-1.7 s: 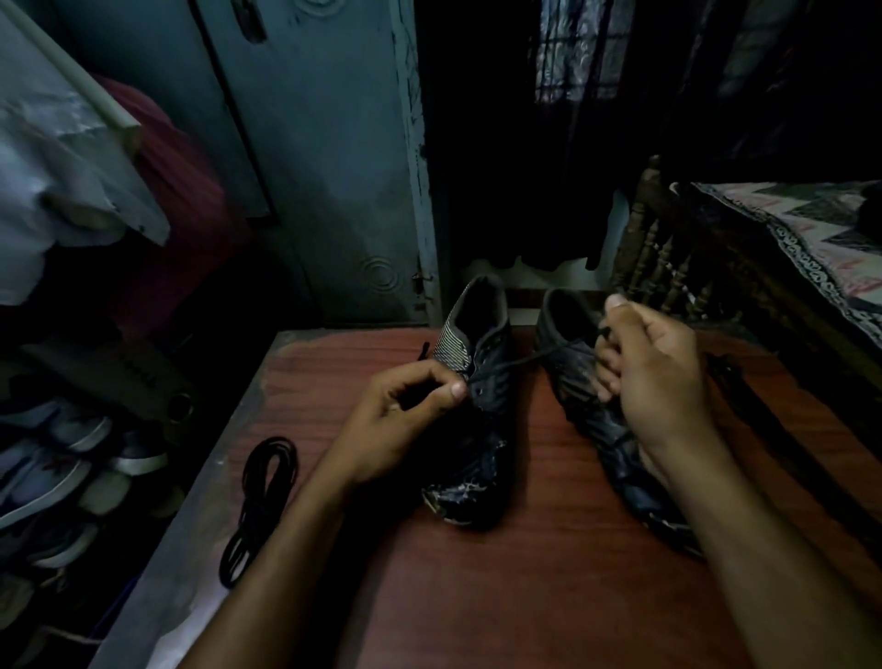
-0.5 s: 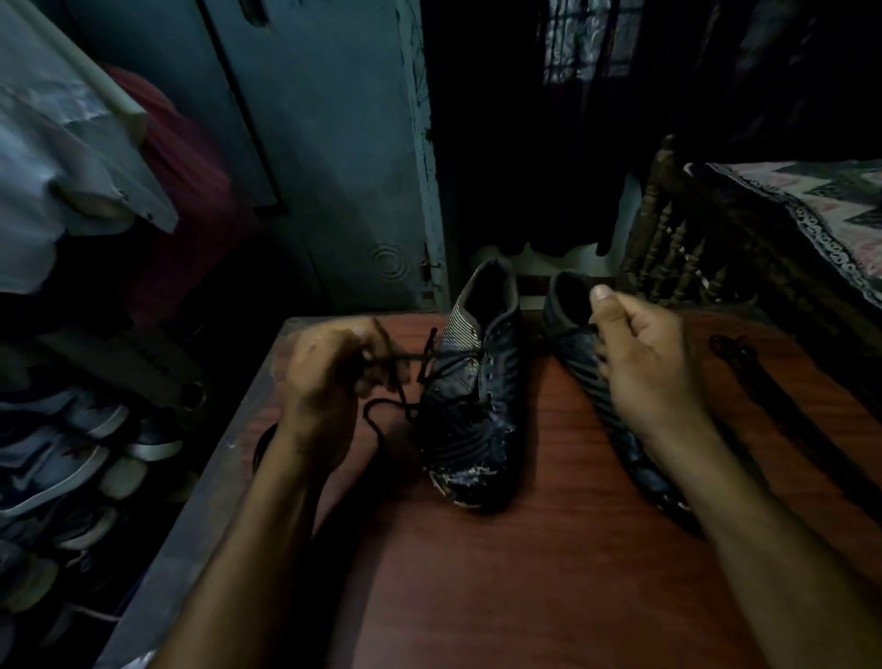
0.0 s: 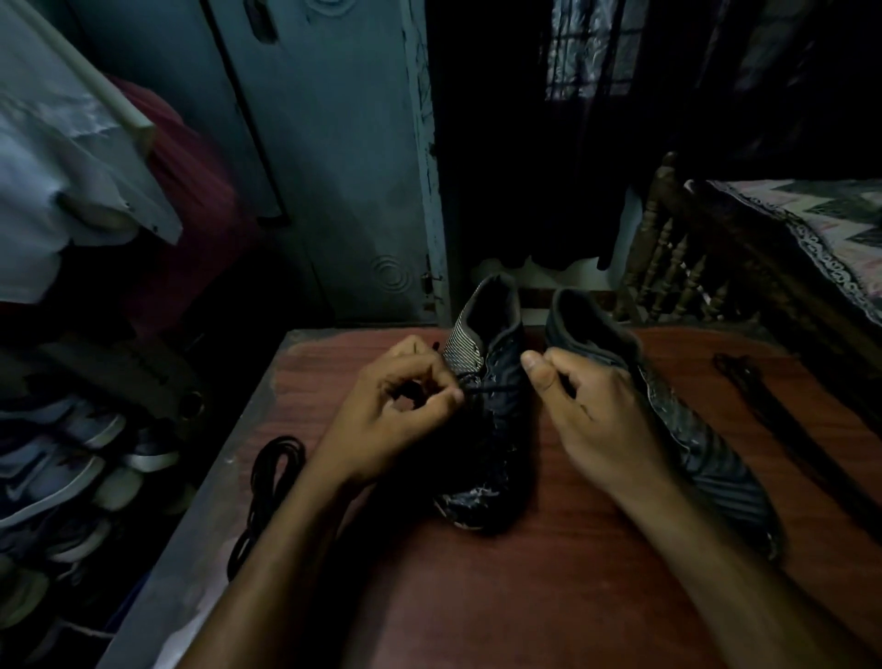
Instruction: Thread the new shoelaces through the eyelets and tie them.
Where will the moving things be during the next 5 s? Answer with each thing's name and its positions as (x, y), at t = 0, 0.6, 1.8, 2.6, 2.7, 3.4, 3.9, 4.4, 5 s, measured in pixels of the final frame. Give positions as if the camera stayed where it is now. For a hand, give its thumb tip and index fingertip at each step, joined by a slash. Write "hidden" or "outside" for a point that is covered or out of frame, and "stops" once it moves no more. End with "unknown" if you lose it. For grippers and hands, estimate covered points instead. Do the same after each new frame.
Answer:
black shoe with mesh side: (484, 410) (483, 409) (476, 409) (466, 409) (468, 407) (475, 418) stops
loose black shoelace: (489, 389) (479, 380) (476, 392) (439, 379) (447, 375) (471, 386) (472, 390) stops
left hand: (463, 389)/(457, 402) (461, 382)/(470, 379) (461, 384)/(472, 383) (394, 345)/(398, 352) (417, 342)/(422, 342) (472, 390)/(470, 392) (473, 394)/(471, 399) (468, 392)/(470, 399) (474, 399)/(478, 406)
right hand: (532, 352)/(562, 403) (498, 385)/(490, 384) (488, 399)/(502, 407) (495, 389)/(493, 391) (497, 386)/(496, 389) (486, 392)/(487, 392) stops

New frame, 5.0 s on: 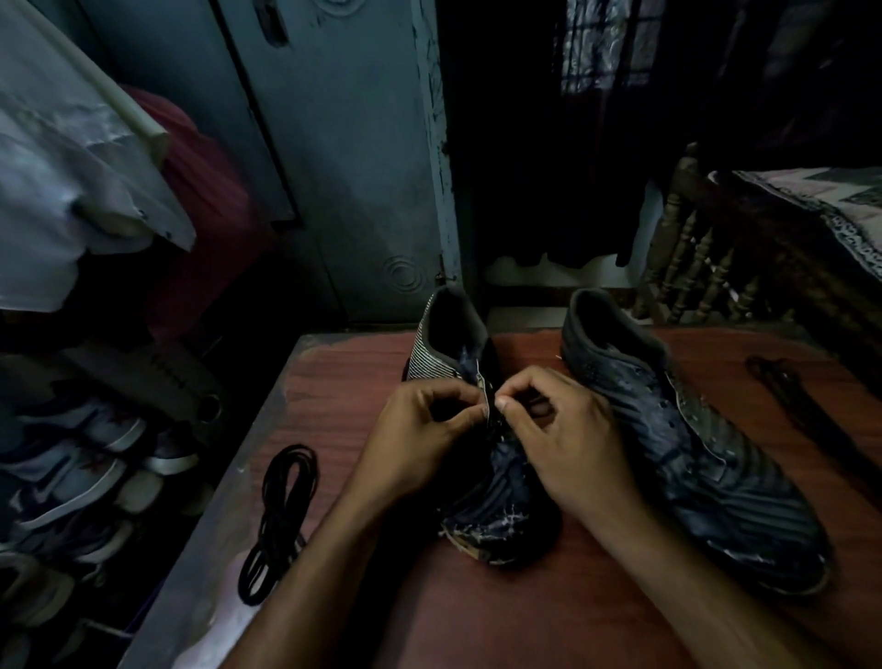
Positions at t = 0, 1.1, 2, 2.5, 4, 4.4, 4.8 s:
black shoe with mesh side: (489, 430) (488, 431) (488, 429) (491, 428) (501, 429) (518, 424) (506, 428)
loose black shoelace: (492, 403) (499, 398) (539, 404) (557, 404) (509, 413) (520, 409) (505, 412)
left hand: (491, 408)/(495, 415) (481, 405)/(479, 358) (441, 395)/(471, 370) (457, 380)/(477, 371) (480, 431)/(490, 424) (505, 430)/(515, 403) (496, 419)/(492, 417)
right hand: (500, 399)/(503, 405) (516, 388)/(518, 395) (505, 391)/(535, 400) (654, 279)/(652, 313) (521, 403)/(522, 399) (541, 374)/(536, 380) (528, 390)/(526, 393)

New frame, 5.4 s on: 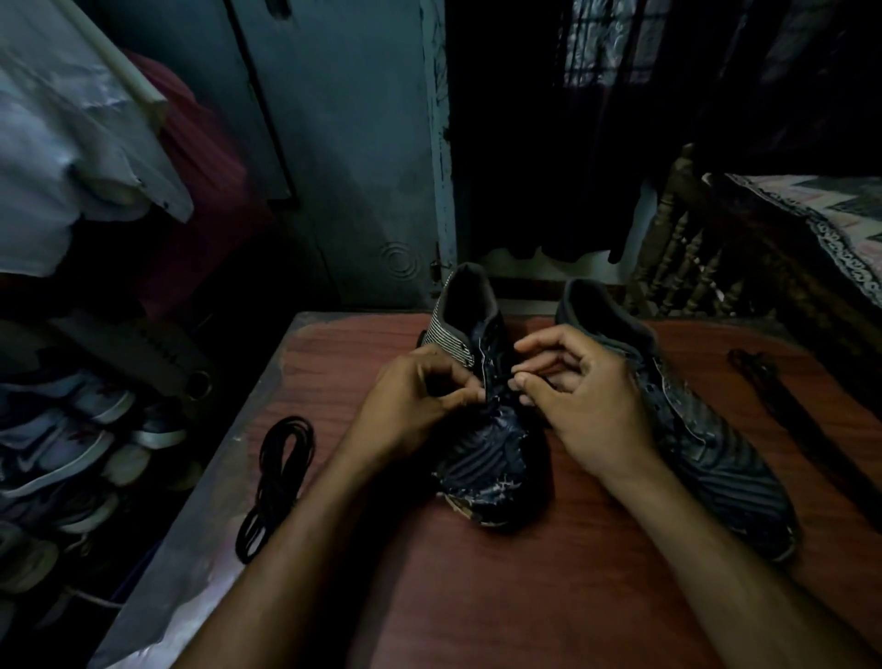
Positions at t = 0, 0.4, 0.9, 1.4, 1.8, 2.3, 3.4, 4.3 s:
black shoe with mesh side: (488, 406) (487, 413) (489, 414) (495, 419) (497, 421) (497, 422) (484, 410) (500, 404)
loose black shoelace: (493, 390) (488, 397) (491, 394) (500, 398) (501, 402) (503, 397) (473, 365) (511, 387)
left hand: (484, 393)/(480, 395) (485, 403)/(485, 398) (487, 407)/(489, 397) (496, 413)/(498, 404) (497, 410)/(500, 412) (495, 408)/(496, 405) (460, 360)/(459, 371) (482, 356)/(473, 409)
right hand: (518, 377)/(518, 355) (494, 386)/(502, 388) (506, 394)/(491, 377) (500, 387)/(519, 404) (506, 399)/(509, 396) (506, 389)/(522, 400) (481, 401)/(486, 362) (486, 392)/(500, 375)

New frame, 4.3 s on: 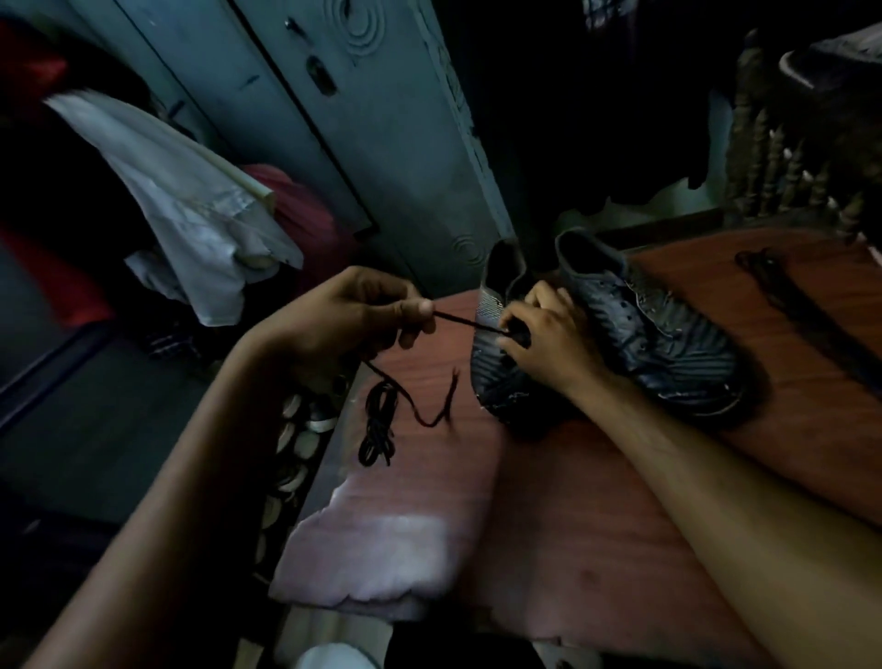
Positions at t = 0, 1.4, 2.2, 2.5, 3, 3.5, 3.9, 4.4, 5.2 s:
loose black shoelace: (455, 319) (502, 334) (495, 329) (498, 331) (516, 327) (509, 341) stops
left hand: (432, 304)/(427, 333) (457, 334)/(467, 320) (481, 331)/(484, 319) (487, 332)/(485, 320) (503, 351)/(518, 319) (490, 347)/(491, 332) (497, 348)/(496, 332) (497, 348)/(489, 331) (495, 348)/(496, 343)
right hand: (494, 335)/(504, 321) (529, 276)/(521, 299) (500, 323)/(494, 320) (499, 334)/(491, 325) (515, 329)/(517, 329) (508, 337)/(508, 339) (506, 338)/(507, 341) (504, 341)/(503, 347) (510, 345)/(509, 349)

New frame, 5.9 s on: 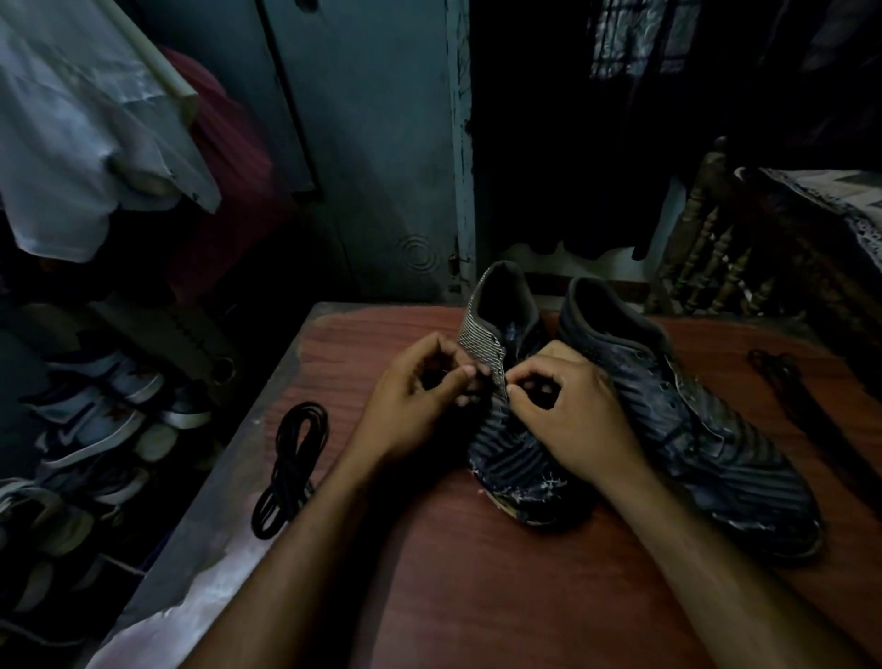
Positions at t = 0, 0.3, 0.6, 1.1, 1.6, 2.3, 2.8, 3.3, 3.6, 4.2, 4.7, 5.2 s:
black shoe with mesh side: (506, 403) (498, 397) (502, 394) (503, 394) (502, 392) (493, 388) (500, 392) (500, 384) (492, 389) (482, 397) (491, 393) (491, 393)
loose black shoelace: (489, 379) (467, 369) (464, 374) (466, 393) (470, 384) (445, 370) (479, 385) (465, 368) (445, 363) (463, 362) (551, 341) (442, 374)
left hand: (469, 368)/(467, 371) (466, 353)/(466, 350) (455, 363)/(458, 368) (469, 394)/(474, 386) (455, 366)/(463, 346) (427, 343)/(432, 346) (480, 394)/(484, 381) (449, 366)/(457, 370) (442, 346)/(441, 305) (466, 363)/(486, 325) (462, 349)/(478, 366) (418, 336)/(448, 339)
right hand: (508, 388)/(507, 385) (497, 395)/(505, 373) (489, 410)/(505, 356) (488, 409)/(504, 347) (540, 375)/(516, 339) (548, 363)/(516, 351) (512, 380)/(520, 372) (539, 359)/(527, 353) (531, 363)/(523, 358) (476, 387)/(481, 384) (634, 311)/(550, 352) (469, 401)/(480, 332)

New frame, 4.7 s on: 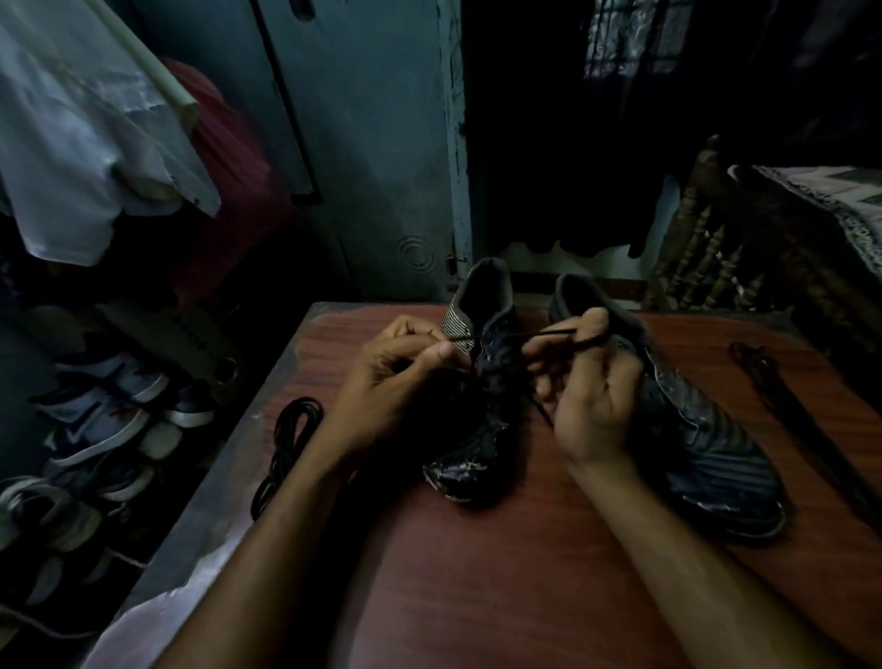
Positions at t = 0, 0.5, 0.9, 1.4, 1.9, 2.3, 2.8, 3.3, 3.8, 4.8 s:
black shoe with mesh side: (480, 389) (480, 389) (480, 389) (480, 389) (480, 389) (487, 401) (484, 406) (488, 412) stops
loose black shoelace: (531, 335) (429, 368) (436, 321) (506, 371) (484, 428) (501, 438) (507, 444) (509, 449) (509, 453) (521, 455)
left hand: (448, 344)/(464, 361) (406, 332)/(434, 335) (373, 317)/(397, 313) (503, 387)/(502, 380) (450, 349)/(458, 336) (483, 388)/(477, 355) (485, 384)/(471, 371) (484, 383)/(485, 366) (489, 383)/(494, 369) (493, 378)/(498, 374)
right hand: (604, 306)/(529, 346) (454, 393)/(465, 328) (536, 334)/(513, 335) (504, 347)/(492, 310) (528, 329)/(503, 319) (493, 361)/(498, 342) (509, 368)/(497, 353) (506, 373)/(502, 370) (498, 377)/(500, 369) (500, 379)/(492, 362)

